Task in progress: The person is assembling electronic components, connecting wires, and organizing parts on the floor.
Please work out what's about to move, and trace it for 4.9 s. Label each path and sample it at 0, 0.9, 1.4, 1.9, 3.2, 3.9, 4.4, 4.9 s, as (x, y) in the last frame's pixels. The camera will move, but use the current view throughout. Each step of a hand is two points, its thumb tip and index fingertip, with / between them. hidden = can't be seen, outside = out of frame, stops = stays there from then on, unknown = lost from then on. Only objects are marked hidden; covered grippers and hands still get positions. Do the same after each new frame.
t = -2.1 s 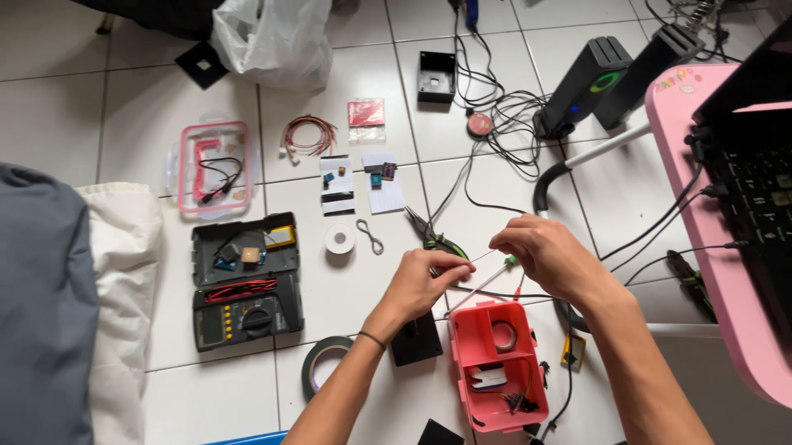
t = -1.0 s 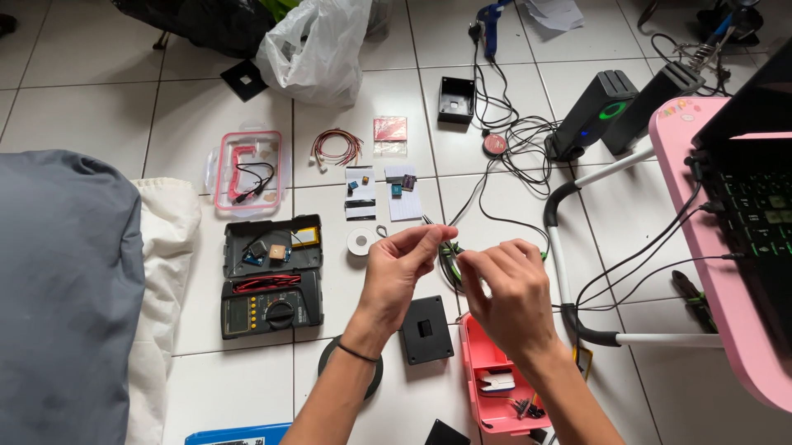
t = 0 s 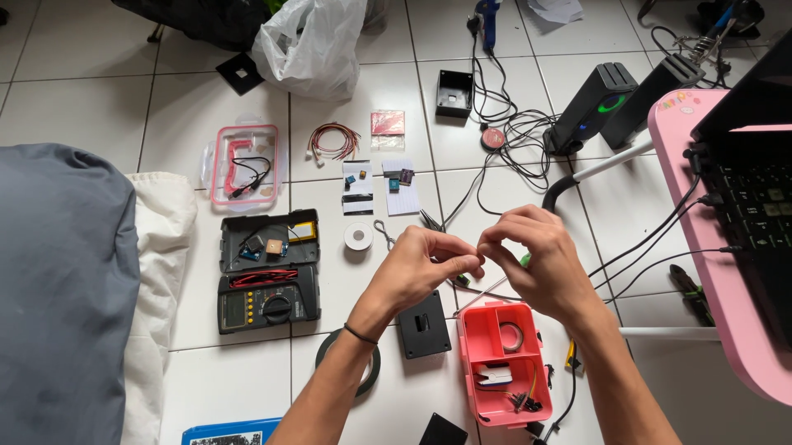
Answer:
large black tape roll: (346, 362) (346, 362) (346, 362) (346, 362) (346, 362) (346, 362) (351, 344) (374, 298)
short thin wire: (480, 257) (472, 253) (492, 248) (517, 264) hidden hidden hidden hidden
left hand: (475, 260)/(480, 259) (460, 252)/(472, 256) (482, 253)/(492, 255) (514, 263)/(521, 265) (481, 292)/(484, 285) (320, 331)/(339, 308) (343, 320)/(351, 318) (360, 294)/(348, 286)
right hand: (486, 248)/(486, 244) (476, 256)/(467, 243) (500, 257)/(493, 241) (525, 273)/(518, 262) (531, 333)/(524, 341) (382, 341)/(382, 354) (412, 350)/(413, 353) (396, 341)/(411, 311)

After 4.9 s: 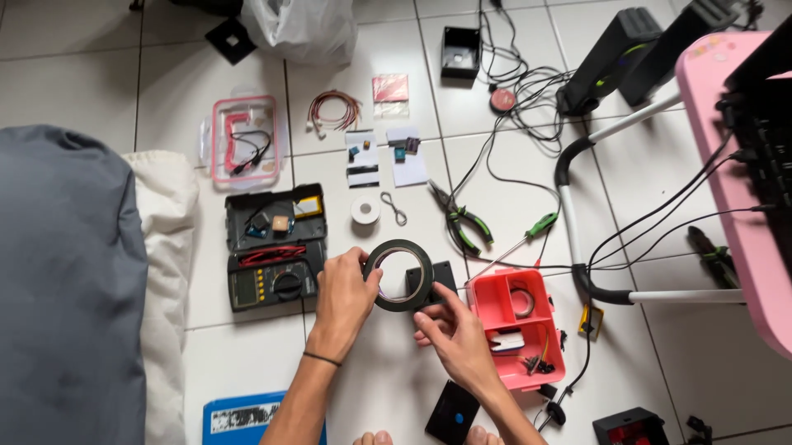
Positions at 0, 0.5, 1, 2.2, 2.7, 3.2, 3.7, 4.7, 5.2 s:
large black tape roll: (397, 274) (435, 255) (450, 251) (412, 201) (382, 103) (358, 27) (381, 95) stops
small tape roll: (521, 302) (521, 302) (521, 302) (409, 200) (377, 104) (355, 26) (376, 92) stops
open black plastic enclosure: (460, 53) (460, 53) (460, 53) (460, 53) (460, 53) (460, 53) (460, 53) (334, 178) (321, 305)
left hand: (380, 269)/(366, 261) (426, 261)/(418, 264) (433, 264)/(435, 273) (406, 203)/(406, 188) (379, 112)/(370, 107) (368, 50)/(359, 43) (387, 91)/(385, 72) (345, 213)/(347, 198) (351, 333)/(345, 264)
right hand: (419, 317)/(432, 285) (500, 294)/(497, 286) (506, 286)/(506, 273) (443, 206)/(454, 200) (420, 126)/(419, 120) (386, 120)/(392, 118) (381, 117)/(404, 88) (405, 177)/(407, 162) (383, 321)/(388, 262)

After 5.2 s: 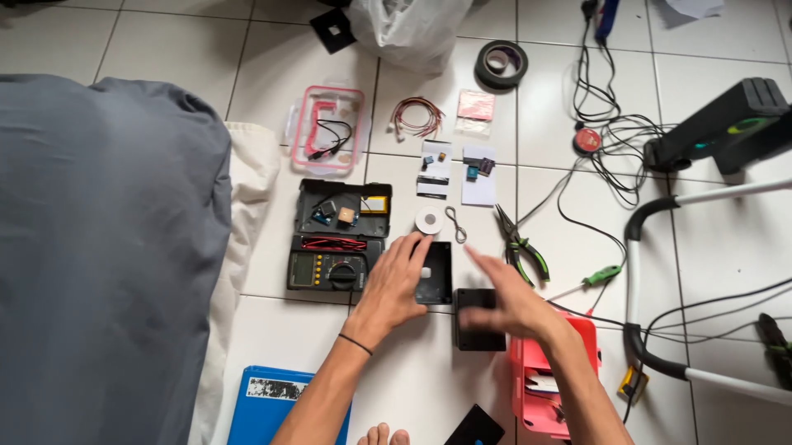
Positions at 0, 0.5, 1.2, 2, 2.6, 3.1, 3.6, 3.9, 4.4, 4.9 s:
open black plastic enclosure: (431, 272) (438, 293) (426, 256) (729, 313) stops
black enclosure with rectangular slot: (479, 320) (480, 293) (480, 271) (590, 264) stops
left hand: (423, 309)/(427, 236) (440, 333)/(436, 242) (454, 297)/(453, 271) (477, 299)/(482, 235) (773, 430)/(777, 409) outside outside outside outside outside
right hand: (461, 301)/(470, 239) (487, 334)/(484, 249) (485, 310)/(486, 234) (476, 299)/(493, 241) outside/(766, 434) outside outside outside outside outside

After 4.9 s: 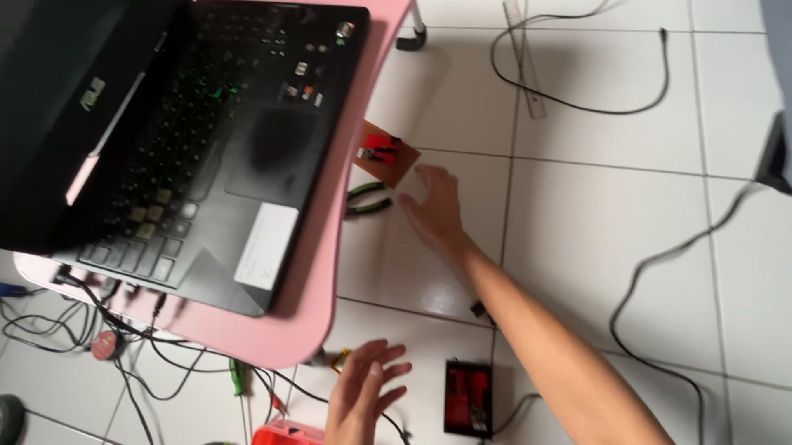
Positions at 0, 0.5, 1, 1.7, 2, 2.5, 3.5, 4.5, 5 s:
brown circuit board with red module: (385, 153) (387, 172) (388, 185) (381, 307) (393, 315) (405, 327) stops
green-black cutting pliers: (368, 199) (368, 199) (368, 199) (368, 199) (368, 199) (368, 199) (451, 305) outside outside
left hand: (375, 364)/(382, 343) (362, 360)/(364, 348) (343, 391)/(349, 371) outside outside (315, 415)/(326, 391) outside outside outside
right hand: (402, 197)/(416, 170) (354, 158)/(367, 123) (375, 205)/(373, 170) (355, 366)/(342, 306) (370, 375)/(349, 330) (368, 286)/(367, 261) (459, 372)/(473, 364) outside outside

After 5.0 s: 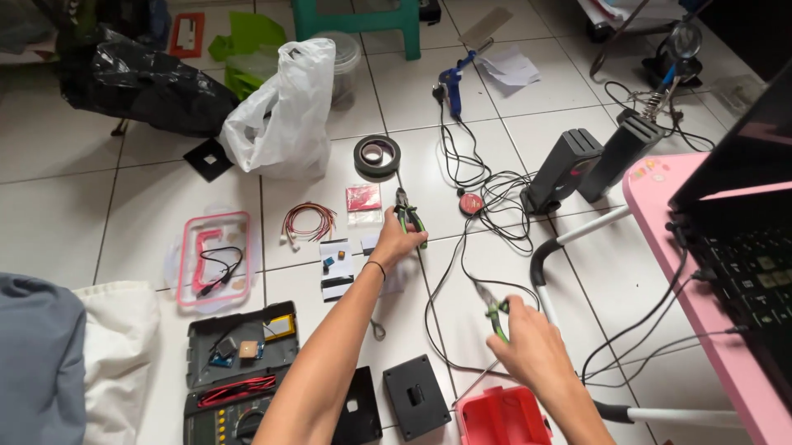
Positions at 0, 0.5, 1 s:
green-black cutting pliers: (407, 216) (412, 202) (396, 198)
green-black needle-nose pliers: (494, 309) (424, 205) (405, 197)
right hand: (494, 337)/(510, 306) (416, 217)/(435, 199) (473, 291)/(503, 285)

